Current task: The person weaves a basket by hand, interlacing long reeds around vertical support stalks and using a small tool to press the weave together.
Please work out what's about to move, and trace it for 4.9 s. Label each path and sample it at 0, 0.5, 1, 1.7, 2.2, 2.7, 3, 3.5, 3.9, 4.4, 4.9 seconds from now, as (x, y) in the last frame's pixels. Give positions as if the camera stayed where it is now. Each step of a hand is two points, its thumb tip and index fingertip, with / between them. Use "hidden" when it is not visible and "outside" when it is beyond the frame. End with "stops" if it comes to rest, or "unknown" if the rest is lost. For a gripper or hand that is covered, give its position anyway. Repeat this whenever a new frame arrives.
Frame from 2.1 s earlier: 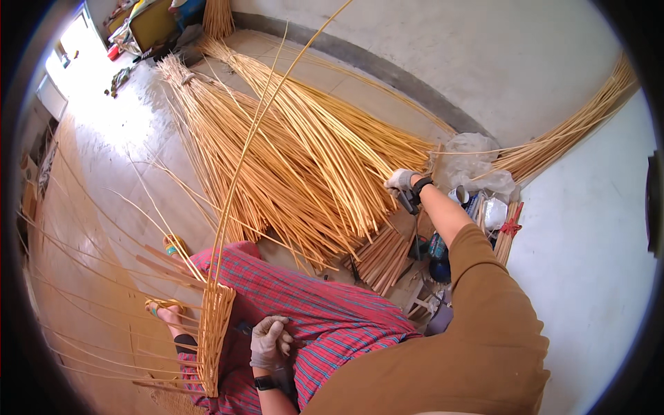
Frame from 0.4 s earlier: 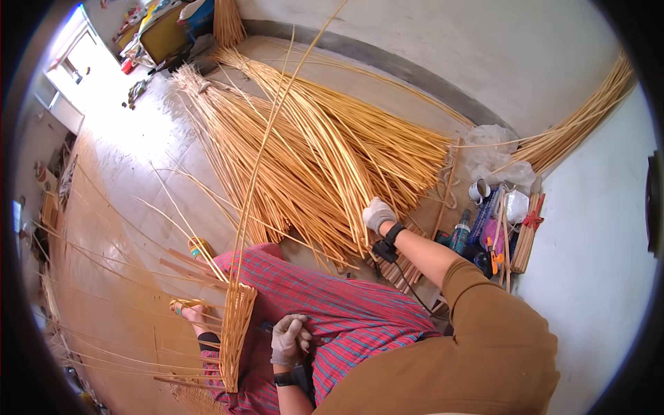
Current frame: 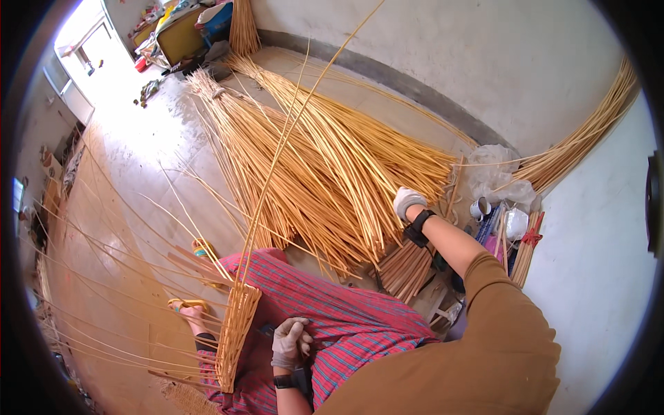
small bunch of long reeds: hidden (352, 161) (338, 155) (293, 224) (329, 270) (309, 320) (304, 323) (319, 325) stops
left hand: (299, 323)/(305, 323) (298, 323)/(305, 323) (299, 323)/(307, 321) (292, 328)/(294, 323) outside outside (255, 390)/(249, 385) (237, 382)/(228, 374) (237, 383)/(228, 378) (225, 382)/(217, 379) (238, 355)/(239, 351)
right hand: (399, 203)/(407, 203) (394, 221)/(396, 217) (343, 193)/(346, 203) (310, 367)/(287, 357) (295, 380)/(292, 377) (298, 359)/(276, 352) (253, 378)/(236, 372) (237, 308)/(239, 303) (241, 326)/(243, 320) (235, 313)/(238, 309) (202, 341)/(187, 335)

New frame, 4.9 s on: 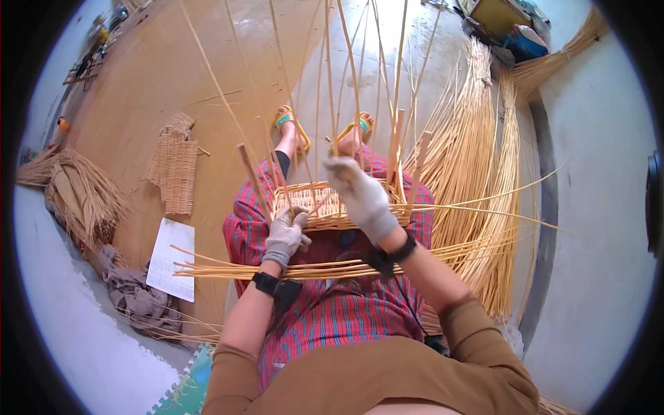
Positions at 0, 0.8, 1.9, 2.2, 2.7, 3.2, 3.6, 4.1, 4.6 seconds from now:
partly woven wicker basket: (332, 206) (344, 202) (349, 206) (335, 205) (344, 203) stops
small bunch of long reeds: (334, 270) (334, 270) (334, 270) (334, 270) (360, 276) (336, 276) stops
single long reed: hidden hidden hidden hidden hidden (389, 234) (393, 258) (381, 242) (388, 374)
left hand: (304, 213)/(306, 211) (294, 194)/(284, 188) (367, 184)/(362, 172) (393, 193)/(389, 200) (361, 217)/(363, 204) (255, 227)/(252, 222) (292, 229)/(291, 222) (252, 231)/(251, 216) (268, 224)/(259, 203)
right hand: (332, 178)/(332, 158) (400, 196)/(402, 192) (450, 194)/(455, 191) (408, 145)/(421, 115) (371, 272)/(373, 265) (384, 227)/(387, 217) (331, 250)/(327, 230) (329, 228)/(305, 229) (263, 308)/(257, 295)

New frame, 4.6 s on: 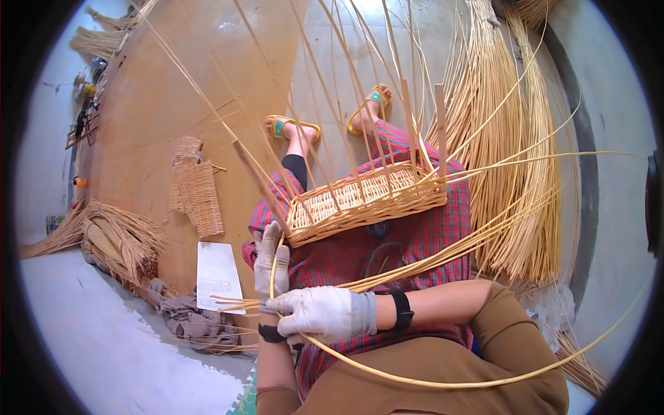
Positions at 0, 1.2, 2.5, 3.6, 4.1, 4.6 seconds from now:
single long reed: (425, 383) (440, 178) (458, 181) (489, 169) (497, 179) (513, 165)
left hand: (287, 245)/(274, 223) (243, 214)/(285, 220) (312, 221)/(294, 223) (342, 206)/(336, 207) (348, 205)/(340, 213) (336, 185)/(322, 184)
right hand: (294, 336)/(286, 325) (366, 211)/(371, 208) (392, 196)/(386, 193) (411, 187)/(415, 180) (406, 176)/(407, 159) (455, 173)/(454, 171)

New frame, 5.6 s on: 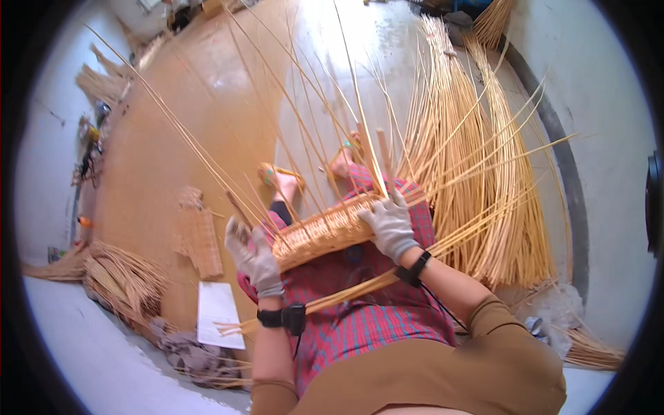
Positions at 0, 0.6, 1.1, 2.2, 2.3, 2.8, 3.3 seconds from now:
partly woven wicker basket: (327, 230) (307, 243) (315, 245) (302, 242) (302, 242) (308, 239) (313, 235)
single long reed: hidden hidden hidden (354, 276) (358, 221) (419, 213) (423, 204)
left hand: (265, 228)/(249, 217) (341, 311)/(332, 247) (260, 258)/(269, 248) (284, 286)/(279, 277) (246, 285)/(243, 279) (289, 270)/(285, 256) (330, 238)/(328, 233)
right hand: (372, 224)/(364, 214) (350, 243)/(344, 194) (349, 265)/(336, 235) (388, 258)/(384, 252) (440, 188)/(440, 176) (426, 204)/(427, 198) (394, 215)/(395, 214)

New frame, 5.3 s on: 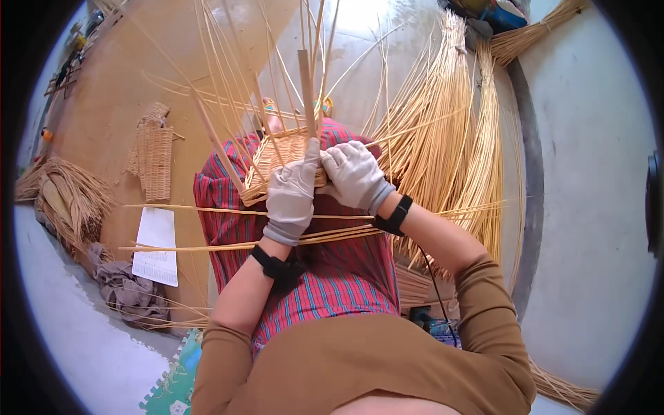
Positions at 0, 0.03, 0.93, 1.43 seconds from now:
single long reed: (389, 137) (392, 136) (397, 121) (411, 137)
left hand: (308, 181)/(314, 142) (307, 181)/(314, 141) (318, 192)/(330, 161) (320, 192)/(318, 149)
right hand: (320, 190)/(321, 153) (318, 190)/(321, 155) (308, 83)/(294, 109) (418, 134)/(400, 139)

